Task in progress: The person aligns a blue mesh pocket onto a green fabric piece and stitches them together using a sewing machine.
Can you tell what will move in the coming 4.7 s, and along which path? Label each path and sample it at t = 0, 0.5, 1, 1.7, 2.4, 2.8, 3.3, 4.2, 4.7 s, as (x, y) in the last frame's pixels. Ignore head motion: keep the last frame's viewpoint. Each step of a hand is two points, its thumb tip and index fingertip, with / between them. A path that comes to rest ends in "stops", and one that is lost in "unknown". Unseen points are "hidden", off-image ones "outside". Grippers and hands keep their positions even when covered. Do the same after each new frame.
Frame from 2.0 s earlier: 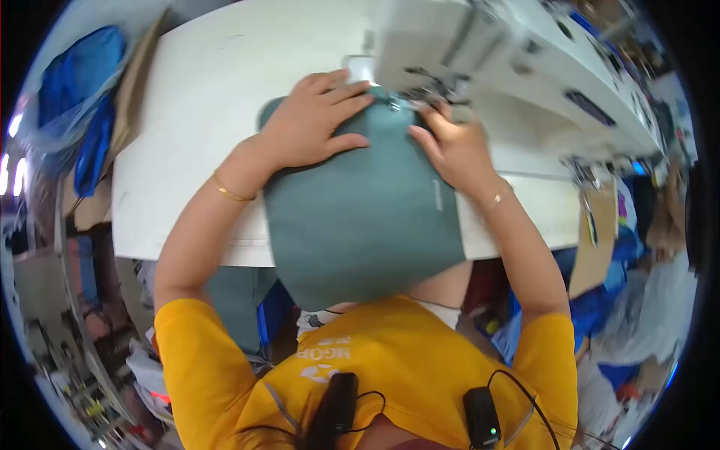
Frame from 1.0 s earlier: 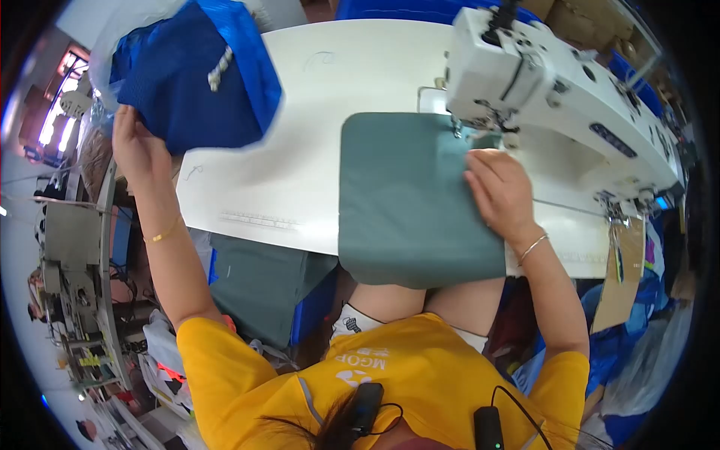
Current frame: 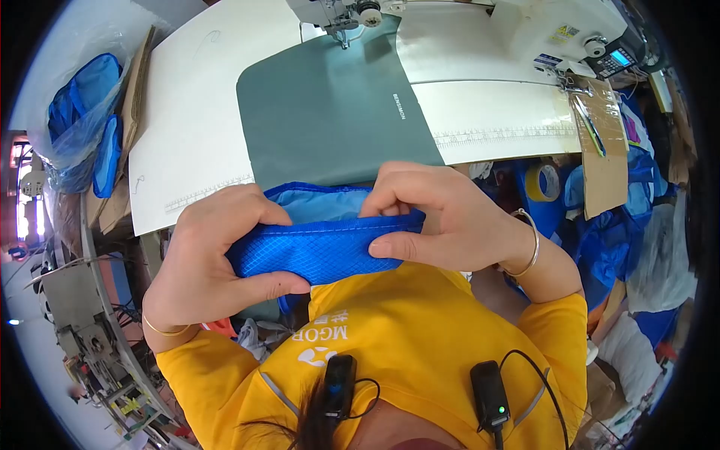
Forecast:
blue mesh drawstring pocket: (321, 236) (327, 240) (329, 237) (322, 237) (256, 94) (222, 30) (202, 43) (212, 57) (261, 26)
left hand: (307, 286)/(281, 233) (306, 272)/(284, 228) (302, 267)/(299, 239) (278, 269)/(266, 240) (239, 57)/(254, 36) (228, 123)/(224, 98) (222, 98)/(195, 69) (225, 108)/(200, 82) (271, 119)/(276, 111)
right hand: (379, 258)/(367, 223) (372, 273)/(346, 222) (379, 263)/(365, 223) (390, 255)/(385, 235) (276, 139)/(282, 136) (235, 49)/(229, 67) (221, 50)/(211, 72) (234, 53)/(220, 76) (273, 44)/(272, 60)

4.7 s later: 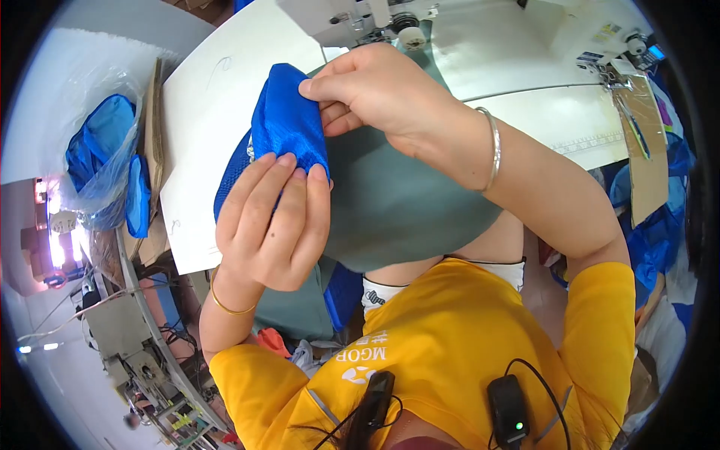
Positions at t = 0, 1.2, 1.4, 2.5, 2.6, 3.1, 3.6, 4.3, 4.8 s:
green fabric panel: (388, 174) (398, 145) (422, 120) (384, 134) (393, 131) (405, 142) (407, 143) (403, 146) (401, 148)
blue mesh drawstring pocket: (279, 135) (312, 98) (328, 95) (287, 87) (299, 82) (324, 101) stops
left hand: (312, 178)/(317, 172) (371, 116)/(376, 101) (376, 124)/(384, 106) (344, 94)/(351, 78) (354, 97)/(361, 81) (380, 132)/(387, 114) (387, 124)/(393, 104) (381, 132)/(388, 110) (379, 130)/(387, 107)
right hand: (295, 82)/(298, 98) (436, 147)/(423, 117) (467, 169)/(452, 170) (438, 135)/(428, 108) (442, 136)/(434, 108) (456, 180)/(450, 156) (450, 182)/(443, 153) stops

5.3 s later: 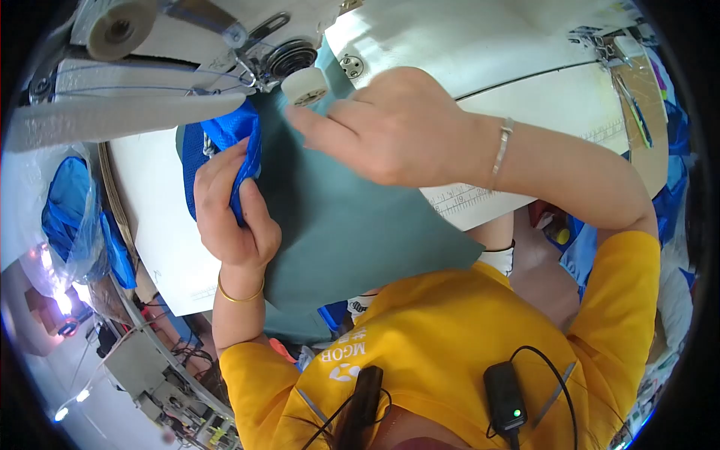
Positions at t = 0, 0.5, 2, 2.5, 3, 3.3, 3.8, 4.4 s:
green fabric panel: (332, 202) (332, 202) (339, 204) (346, 199) (345, 198) (345, 201) (330, 185) (321, 180)
blue mesh drawstring pocket: (219, 146) (229, 153) (232, 158) (239, 154) (239, 153) (237, 156) (220, 146) (219, 141)
left hand: (239, 178)/(235, 148) (257, 211)/(251, 179) (315, 163)/(313, 146) (325, 178)/(317, 156) (328, 176)/(322, 155) (325, 176)/(326, 150) (318, 155)/(319, 127) (314, 142)/(313, 121)
right hand: (339, 141)/(320, 122) (299, 132)/(262, 120) (389, 181)/(368, 154) (389, 183)/(370, 153) (388, 183)/(369, 155) (384, 174)/(362, 145) (350, 132)/(326, 90) (348, 123)/(330, 80)

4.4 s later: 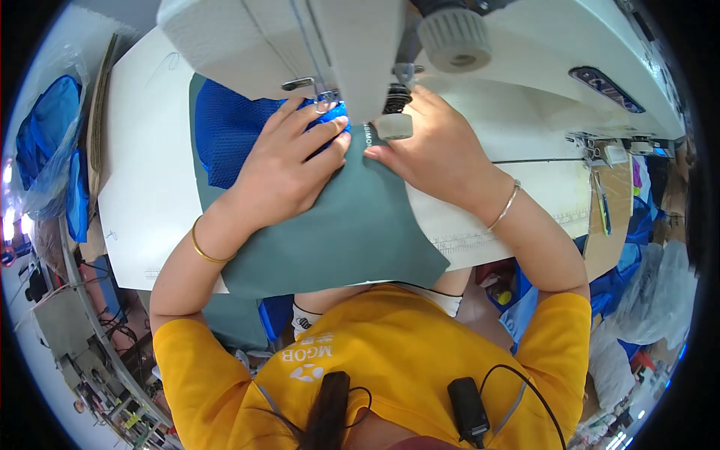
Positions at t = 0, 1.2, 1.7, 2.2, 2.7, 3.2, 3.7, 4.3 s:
green fabric panel: (332, 197) (333, 213) (319, 214) (315, 222) (318, 211) (314, 210) (315, 199) (307, 208)
blue mesh drawstring pocket: (248, 126) (255, 133) (250, 128) (250, 124) (243, 118) (248, 118) (246, 110) (244, 110)
left hand: (335, 161)/(345, 142) (331, 166)/(349, 140) (326, 167)/(344, 141) (334, 171)/(338, 144) (328, 154)/(329, 133) (328, 156)/(332, 138) (325, 143)/(328, 130) (331, 146)/(334, 123)
right hand: (372, 155)/(371, 112) (370, 218)/(361, 183) (358, 240)/(337, 199) (354, 240)/(335, 197) (353, 234)/(333, 190) (356, 236)/(328, 195) (353, 225)/(329, 182) (354, 220)/(330, 178)

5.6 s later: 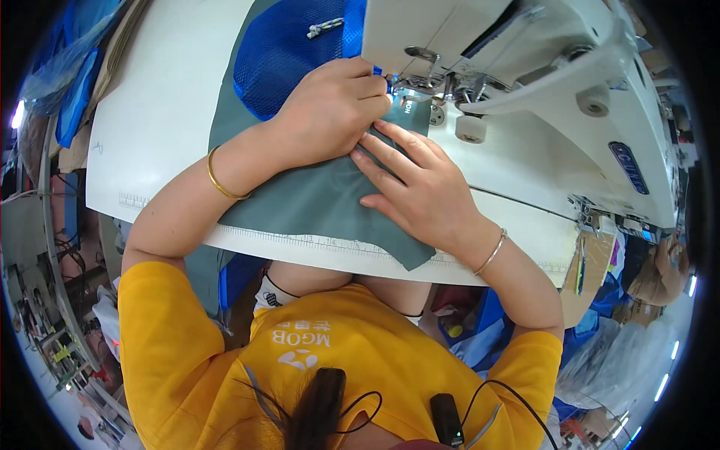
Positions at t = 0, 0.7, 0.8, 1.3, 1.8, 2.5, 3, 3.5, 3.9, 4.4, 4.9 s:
green fabric panel: (326, 171) (334, 168) (336, 160) (425, 198) (396, 204) (396, 204) (396, 204) (396, 204) (396, 204) (387, 177) (387, 177)
blue mesh drawstring pocket: (298, 54) (292, 61) (280, 47) (341, 171) (339, 174) (334, 166) (326, 163) (324, 168) (326, 171) (322, 167) (312, 161)
left hand: (367, 119)/(371, 109) (371, 112)/(373, 105) (362, 96)/(362, 84) (361, 117)/(353, 85) (368, 99)/(361, 87) (352, 92)/(365, 83) (353, 105)/(389, 102) (365, 128)/(390, 111) (371, 131)/(386, 112) (371, 142)/(388, 115) (371, 145)/(383, 113)
right hand: (366, 203)/(361, 155) (375, 236)/(382, 175) (381, 237)/(385, 175) (440, 158)/(450, 141) (397, 110)/(416, 130) (380, 112)/(380, 128) (389, 121)/(375, 142) (383, 129)/(370, 148) (382, 128)/(371, 151) (393, 180)/(408, 121) (399, 183)/(401, 132)

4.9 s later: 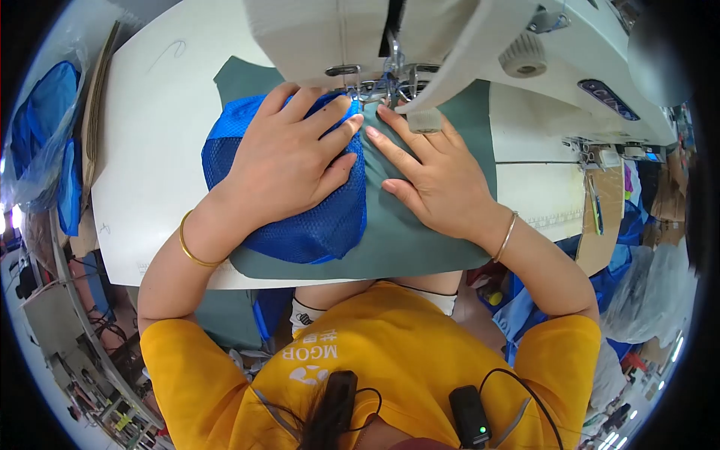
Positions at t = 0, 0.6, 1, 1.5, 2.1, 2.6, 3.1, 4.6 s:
green fabric panel: (374, 180) (378, 174) (380, 173) (385, 182) (371, 176) (398, 146) (398, 146) (389, 193)
blue mesh drawstring pocket: (295, 191) (292, 188) (292, 190) (307, 153) (290, 144) (290, 151) (288, 153) (308, 174)
left hand: (346, 156)/(348, 123) (350, 167)/(352, 124) (352, 162)/(360, 119) (352, 257)/(366, 206) (307, 208)/(322, 192) (292, 200)/(305, 178) (299, 214)/(308, 199) (347, 259)/(360, 247)
right hand: (385, 183)/(372, 134) (394, 183)/(369, 140) (393, 178)/(369, 137) (410, 211)/(400, 166) (411, 218)/(402, 174) (351, 216)/(332, 189) (346, 211)/(338, 189) (401, 279)/(395, 253)

